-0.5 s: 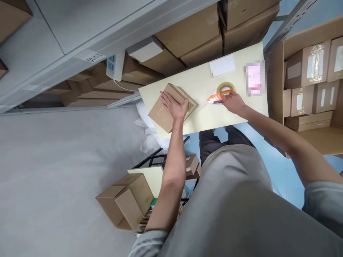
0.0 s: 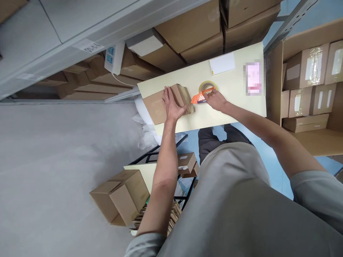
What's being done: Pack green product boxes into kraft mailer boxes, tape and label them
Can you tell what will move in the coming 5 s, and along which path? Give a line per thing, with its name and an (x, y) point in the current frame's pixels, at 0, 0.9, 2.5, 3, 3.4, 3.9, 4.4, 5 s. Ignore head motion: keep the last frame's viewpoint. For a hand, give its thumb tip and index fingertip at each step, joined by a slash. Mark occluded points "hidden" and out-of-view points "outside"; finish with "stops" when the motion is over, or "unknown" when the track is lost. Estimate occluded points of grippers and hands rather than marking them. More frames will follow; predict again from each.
orange and blue tape dispenser: (204, 94) (203, 106) hidden hidden (208, 90) stops
left hand: (187, 104)/(171, 86) (197, 113)/(191, 96) (193, 113)/(192, 98) (194, 109)/(195, 100) (189, 118)/(195, 110) (190, 120)/(194, 111) (190, 120)/(192, 113) (165, 74)/(162, 82)
right hand: (210, 98)/(206, 94) (207, 110)/(204, 107) unknown

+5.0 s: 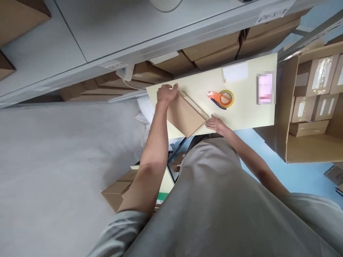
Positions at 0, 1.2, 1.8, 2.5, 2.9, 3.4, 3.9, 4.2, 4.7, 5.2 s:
kraft mailer box: (185, 114) (180, 119) (175, 123) (171, 127) (171, 127) (171, 127) (184, 114) (184, 118) (188, 106) (188, 107)
orange and blue tape dispenser: (221, 99) (221, 99) (222, 96) (202, 88) outside outside (126, 9) stops
left hand: (179, 82)/(174, 88) (170, 118)/(175, 118) (186, 115)/(180, 105) (197, 109)/(196, 105) (126, 69)/(112, 46) (152, 114)/(149, 107) (175, 116)/(176, 118) (172, 120)/(170, 117) (178, 121)/(176, 115) (165, 116)/(164, 110)
right hand: (210, 112)/(206, 120) (194, 111)/(200, 101) (222, 107)/(222, 101) (196, 108)/(201, 101) (88, 35)/(102, 20) (109, 35)/outside (195, 108)/(202, 105) (198, 113)/(203, 112) (205, 115)/(208, 109) (223, 120)/(226, 113)

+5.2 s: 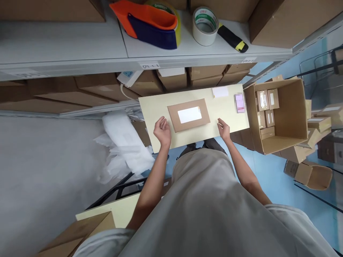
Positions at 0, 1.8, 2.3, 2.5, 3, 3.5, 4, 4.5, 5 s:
white adhesive label: (220, 91) (216, 91) (222, 87) (228, 86) (229, 88) (231, 88) (244, 90) (241, 95) (226, 103)
right hand: (217, 123)/(217, 119) (222, 94)/(221, 93) (225, 82)/(225, 84) (233, 81)/(230, 85) (237, 80)/(234, 85) (237, 84)/(234, 89) (250, 87)/(244, 91) (249, 94)/(243, 99) (235, 103)/(231, 107)

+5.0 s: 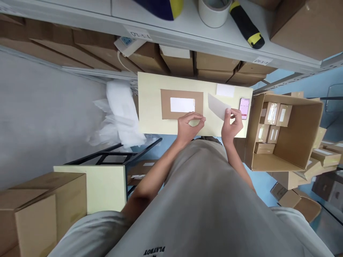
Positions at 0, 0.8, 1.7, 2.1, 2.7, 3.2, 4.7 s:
white adhesive label: (218, 107) (177, 114) (179, 100) (177, 101) (173, 109) (173, 100) (170, 115)
left hand: (205, 119)/(206, 122) (164, 113)/(176, 120) (163, 112)/(170, 115) (163, 111)/(164, 114) (157, 103)/(156, 110) (163, 115)/(167, 117) (165, 120)/(171, 116)
right hand: (228, 109)/(224, 113) (176, 124)/(179, 124) (171, 113)/(179, 99) (164, 117)/(174, 101) (173, 121)/(174, 118) (174, 118)/(173, 110) (166, 117)/(169, 119)

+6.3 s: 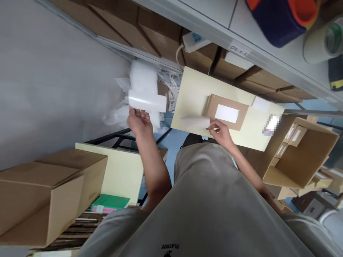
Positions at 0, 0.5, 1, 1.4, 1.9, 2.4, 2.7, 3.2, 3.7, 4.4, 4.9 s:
white adhesive label: (147, 101) (136, 103) (226, 131) (234, 140) (235, 140) (231, 134) (233, 135) (230, 139) (228, 125) (227, 134) (225, 135)
label backing paper: (195, 123) (166, 88) hidden hidden hidden hidden hidden hidden hidden hidden hidden
left hand: (137, 96)/(142, 109) (128, 103)/(136, 111) (221, 141)/(218, 142) (219, 147)/(222, 150) (223, 140)/(223, 135) (222, 139)/(221, 128) (232, 134)/(232, 130) (228, 131)/(226, 133) (221, 126)/(214, 126) (221, 134)/(213, 133) (222, 136)/(213, 134)
right hand: (209, 130)/(209, 129) (166, 88)/(172, 93) unknown

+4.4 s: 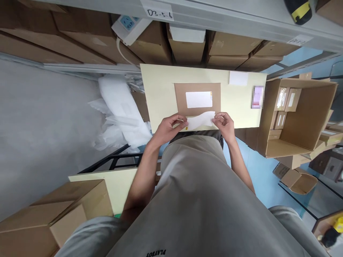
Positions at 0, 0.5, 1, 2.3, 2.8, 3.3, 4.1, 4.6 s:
white adhesive label: (200, 121) (200, 122) (202, 103) (200, 99) stops
left hand: (190, 123)/(185, 124) (191, 124)/(186, 125) (189, 100)/(185, 103) (188, 97)/(185, 100) (188, 97)/(185, 101) (189, 97)/(186, 101) (188, 97)/(185, 102) (186, 98)/(186, 101)
right hand: (211, 119)/(215, 117) (210, 119)/(211, 121) (213, 99)/(214, 102) (209, 93)/(212, 98) stops

